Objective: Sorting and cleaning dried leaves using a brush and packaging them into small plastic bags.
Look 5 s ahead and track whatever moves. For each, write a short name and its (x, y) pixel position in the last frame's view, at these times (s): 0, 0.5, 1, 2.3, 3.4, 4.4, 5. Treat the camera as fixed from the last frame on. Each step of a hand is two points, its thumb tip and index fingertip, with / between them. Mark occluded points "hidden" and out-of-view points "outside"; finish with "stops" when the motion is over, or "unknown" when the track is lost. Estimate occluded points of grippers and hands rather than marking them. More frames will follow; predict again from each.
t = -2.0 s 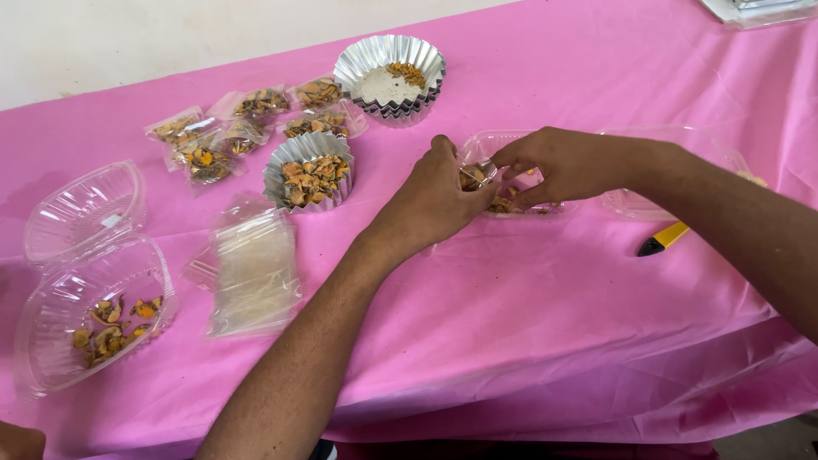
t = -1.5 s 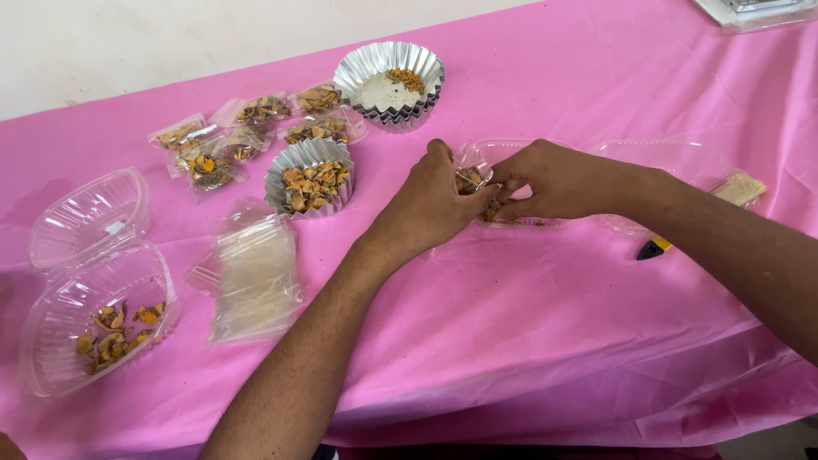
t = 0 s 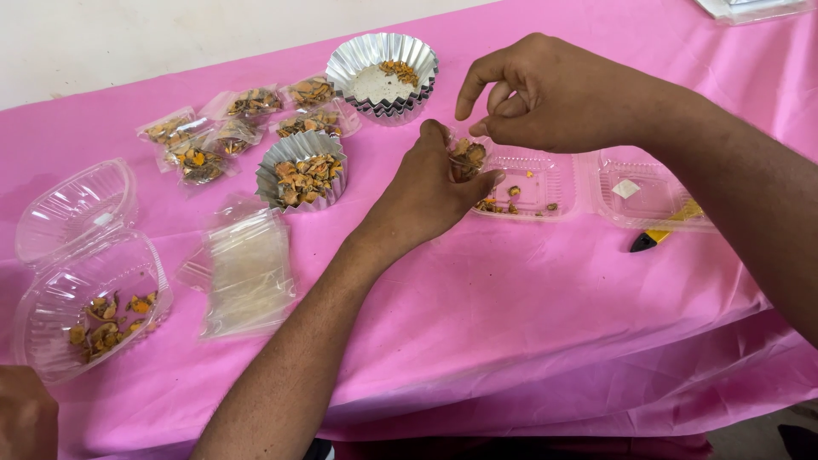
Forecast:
small zip bag of dried leaves: (465, 160) (467, 166) (463, 164) (463, 163) (459, 154) (465, 166) (448, 184)
left hand: (500, 174)/(459, 157) (500, 185)/(450, 161) (499, 184)/(447, 160) (496, 177)/(455, 164) (496, 166)/(455, 145) (445, 110)/(443, 130) (446, 110)/(443, 136)
right hand: (482, 125)/(470, 131) (523, 204)/(494, 177) (485, 216)/(491, 196) (473, 143)/(471, 144) (507, 147)/(456, 130) (484, 141)/(474, 111) (481, 162)/(444, 169)

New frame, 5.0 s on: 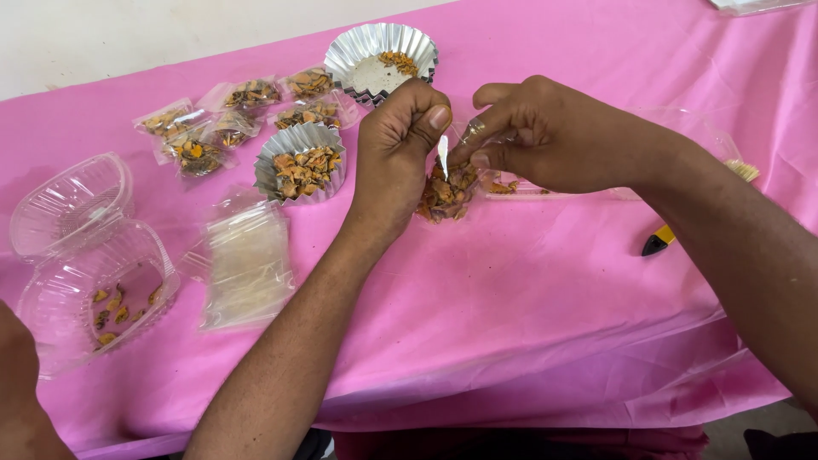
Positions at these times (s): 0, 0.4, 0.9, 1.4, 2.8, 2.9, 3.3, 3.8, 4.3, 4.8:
small zip bag of dried leaves: (449, 181) (450, 171) (448, 172) (446, 192) (460, 143) (459, 147) (468, 161) (464, 157) (461, 158) (467, 151)
orange dried leaf piece: (501, 188) (501, 188) (501, 188) (501, 188) (501, 188) (501, 188) (501, 188) (517, 148) (535, 105) hidden
left hand: (446, 107)/(443, 133) (441, 97)/(437, 125) (446, 103)/(440, 129) (453, 111)/(448, 136) (475, 162)/(445, 145) (478, 163)/(448, 152) (491, 197)/(447, 163) (484, 193)/(443, 160) (482, 182)/(448, 164) (490, 175)/(455, 158)
right hand: (481, 159)/(444, 166) (482, 161)/(469, 145) (493, 161)/(460, 169) (477, 180)/(443, 181) (536, 140)/(536, 147) (528, 177)/(501, 172) (495, 207)/(490, 200) (483, 207)/(491, 205) (522, 128)/(518, 117) (517, 93)/(500, 98)

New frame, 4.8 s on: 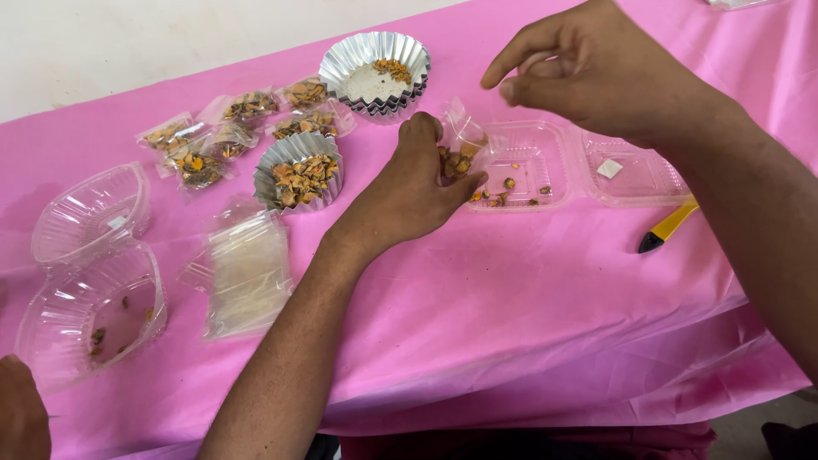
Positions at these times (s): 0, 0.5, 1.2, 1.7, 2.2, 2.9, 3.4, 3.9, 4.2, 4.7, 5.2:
small zip bag of dried leaves: (458, 151) (459, 147) (454, 163) (452, 163) (446, 158) (448, 149) (438, 145) (441, 145) (440, 152) (450, 154) (457, 151)
clear square clamshell container: (578, 164) (578, 164) (578, 164) (578, 164) (578, 164) (578, 164) (548, 152) (559, 108) (572, 77) (618, 21) (543, 32)
left hand: (482, 174)/(447, 158) (504, 189)/(442, 112) (472, 192)/(443, 158) (478, 190)/(438, 159) (471, 184)/(434, 156) (471, 164)/(435, 150) (457, 155)/(429, 142) (461, 158)/(434, 150) (465, 161)/(437, 148) (482, 163)/(446, 154) (494, 155)/(441, 151)
right hand: (504, 92)/(487, 98) (473, 135)/(464, 122) (516, 203)/(492, 181) (500, 222)/(469, 210) (482, 218)/(464, 217) (487, 112)/(473, 109) (565, 176)/(568, 200) (598, 142)/(597, 81) (604, 129)/(605, 66) (655, 61)/outside (582, 57)/outside

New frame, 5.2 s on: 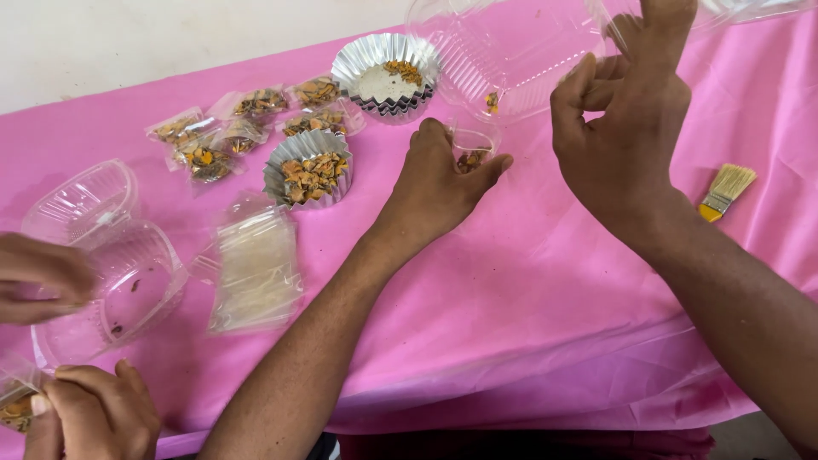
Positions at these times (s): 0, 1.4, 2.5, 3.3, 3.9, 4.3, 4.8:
small zip bag of dried leaves: (472, 153) (479, 138) (480, 169) (475, 172) (504, 177) (504, 199) (508, 209)
clear square clamshell container: (569, 38) (606, 103) stops
left hand: (509, 158)/(456, 154) (486, 112)/(462, 107) (469, 125)/(471, 140) (475, 126)/(480, 143) (500, 142)/(500, 134) (494, 150)/(496, 150) (497, 167)/(496, 159)
right hand: (600, 64)/outside (484, 130)/(450, 126) (506, 152)/(503, 121) (499, 172)/(489, 163) (513, 131)/(517, 124) (518, 133)/(517, 126) (508, 143)/(508, 139)

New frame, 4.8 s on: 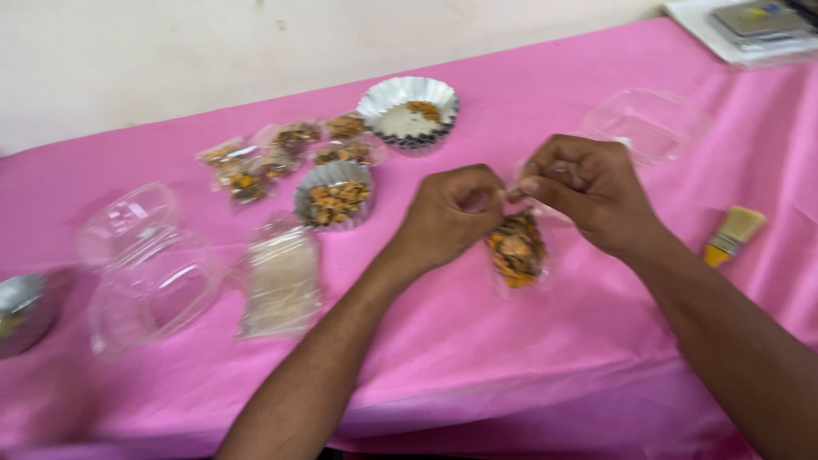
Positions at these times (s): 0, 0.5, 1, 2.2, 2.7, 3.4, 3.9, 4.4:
small zip bag of dried leaves: (516, 247) (508, 273) (517, 264) (544, 251) (539, 245) (518, 183) (493, 170) (491, 173)
left hand: (508, 207)/(507, 200) (497, 230)/(490, 230) (498, 210)/(481, 224) (499, 217)/(492, 228) (501, 198)/(499, 214) (535, 199)/(530, 177) (522, 176)/(506, 179) (520, 185)/(517, 182)
right hand: (517, 187)/(517, 183) (514, 215)/(510, 209) (512, 202)/(509, 203) (519, 207)/(515, 208) (525, 194)/(521, 197) (519, 196)/(515, 193) (499, 219)/(492, 198) (504, 228)/(499, 177)

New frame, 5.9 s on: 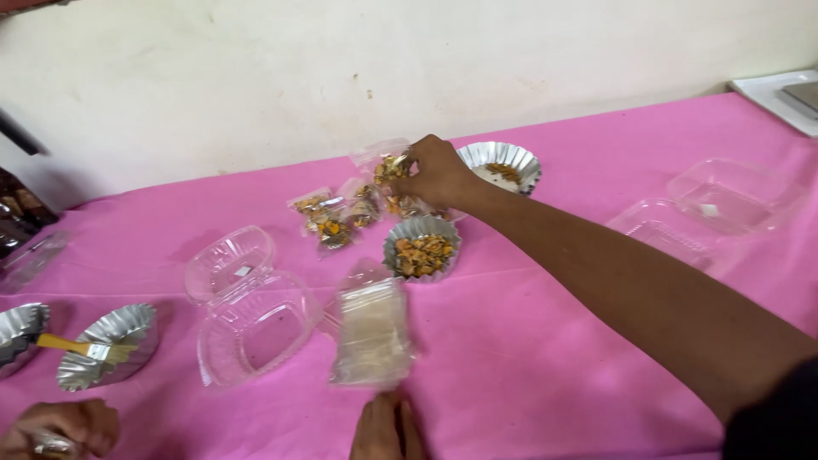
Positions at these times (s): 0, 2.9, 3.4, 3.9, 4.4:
small zip bag of dried leaves: (387, 166) (366, 220) stops
left hand: (405, 404)/(405, 397) outside outside (334, 357)/(313, 331) (354, 361)/(312, 346)

